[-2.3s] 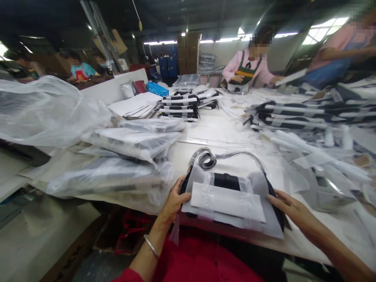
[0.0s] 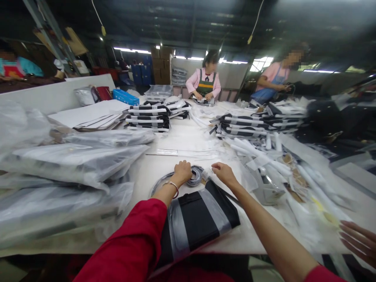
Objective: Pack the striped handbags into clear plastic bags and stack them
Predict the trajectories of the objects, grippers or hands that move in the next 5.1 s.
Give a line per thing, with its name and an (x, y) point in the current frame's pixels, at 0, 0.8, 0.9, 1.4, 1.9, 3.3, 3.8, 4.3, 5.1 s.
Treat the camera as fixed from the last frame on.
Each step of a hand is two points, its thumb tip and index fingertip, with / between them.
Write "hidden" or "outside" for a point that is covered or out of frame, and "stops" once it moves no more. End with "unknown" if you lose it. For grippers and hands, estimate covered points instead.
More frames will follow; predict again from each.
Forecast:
black handbag with pale stripes: (194, 219) (195, 229) (195, 229) (197, 237) (195, 248) (193, 230) stops
large clear plastic bag: (188, 150) (188, 150) (188, 150) (188, 150) (188, 150) (193, 154) (203, 152) (197, 147) (189, 150)
left hand: (195, 171)/(192, 167) (192, 160)/(196, 156) (190, 161)/(194, 157) (179, 182)/(180, 167) (158, 208)/(156, 199) (182, 150)/(181, 150) (189, 156)/(187, 153) (191, 157)/(189, 158) (192, 166)/(191, 167)
right hand: (213, 169)/(211, 168) (213, 164)/(203, 170) (213, 166)/(207, 173) (221, 188)/(217, 188) (227, 204)/(223, 205) (210, 171)/(212, 163) (227, 156)/(225, 156) (210, 169)/(209, 159) (194, 163)/(196, 159)

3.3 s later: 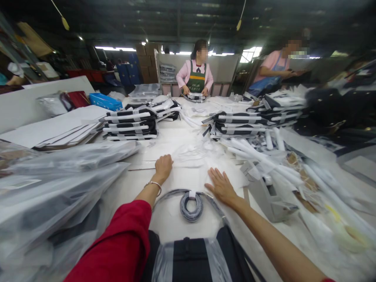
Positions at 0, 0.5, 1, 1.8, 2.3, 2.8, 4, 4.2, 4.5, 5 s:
large clear plastic bag: (185, 163) (198, 161) (190, 155) (178, 161) (179, 159) (176, 159) (182, 173) (185, 173) (190, 166) (180, 171)
left hand: (172, 160)/(170, 161) (181, 167)/(178, 164) (182, 169)/(181, 170) (184, 180)/(184, 181) (176, 181)/(178, 182) (179, 177)/(179, 178) (174, 179)/(176, 175) (162, 178)/(166, 175) unknown
right hand: (206, 183)/(208, 171) (225, 166)/(222, 165) (206, 184)/(204, 171) (186, 177)/(189, 171) (201, 151)/(201, 146) unknown

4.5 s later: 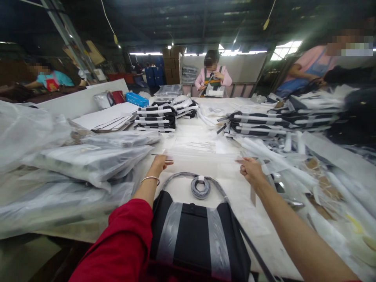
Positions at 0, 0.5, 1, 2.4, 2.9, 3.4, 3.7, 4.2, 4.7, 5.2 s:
black handbag with pale stripes: (195, 235) (195, 235) (195, 235) (195, 235) (194, 244) (187, 220) (195, 191) (189, 182) (184, 177) (184, 177)
large clear plastic bag: (201, 153) (194, 154) (188, 156) (192, 188) (193, 217) (188, 219) (195, 196) (190, 194) stops
right hand: (237, 158)/(243, 158) (215, 167)/(225, 169) (213, 169)/(219, 166) (242, 217)/(246, 225) unknown

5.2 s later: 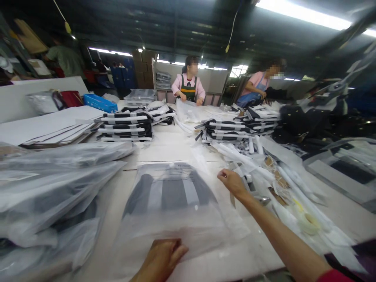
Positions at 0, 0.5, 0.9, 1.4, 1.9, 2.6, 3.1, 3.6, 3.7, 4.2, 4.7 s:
black handbag with pale stripes: (170, 196) (170, 196) (170, 196) (170, 196) (167, 201) (161, 211) (152, 223) stops
small clear printed packet: hidden (214, 203) (193, 188) hidden hidden hidden hidden hidden hidden hidden hidden
left hand: (185, 244)/(184, 255) (206, 224)/(201, 199) (187, 191)/(190, 195) (167, 239)/(173, 228) unknown
right hand: (221, 175)/(221, 178) (226, 198)/(228, 198) (221, 175)/(223, 177) (213, 165)/(214, 162) (213, 207)/(209, 197) (191, 213)/(180, 209) (175, 220)/(173, 221) (175, 207)/(176, 209) (175, 205)/(176, 207) (176, 216)/(174, 222) (178, 227)/(177, 242)

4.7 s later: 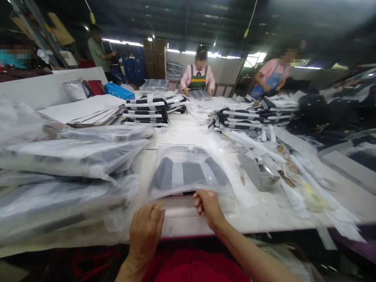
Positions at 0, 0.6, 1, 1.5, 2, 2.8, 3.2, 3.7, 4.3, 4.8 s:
black handbag with pale stripes: (189, 175) (190, 178) (188, 180) (183, 182) (186, 179) (192, 179) (196, 179) (199, 176) (201, 174) (200, 172)
left hand: (160, 209)/(162, 203) (149, 204)/(148, 201) (148, 209)/(147, 213) (145, 216)/(146, 208) (144, 223)/(149, 219) (150, 205)/(158, 193) (142, 211)/(149, 205) (175, 206)/(187, 196) (223, 213)/(226, 209) (228, 191)/(224, 193)
right hand: (196, 189)/(196, 199) (239, 193)/(236, 186) (175, 223)/(171, 221) (149, 208)/(150, 214) (161, 212)/(157, 215) (233, 192)/(222, 181) (243, 201)/(244, 203) (240, 204)/(241, 200) (230, 198)/(227, 184) (229, 191)/(232, 194)

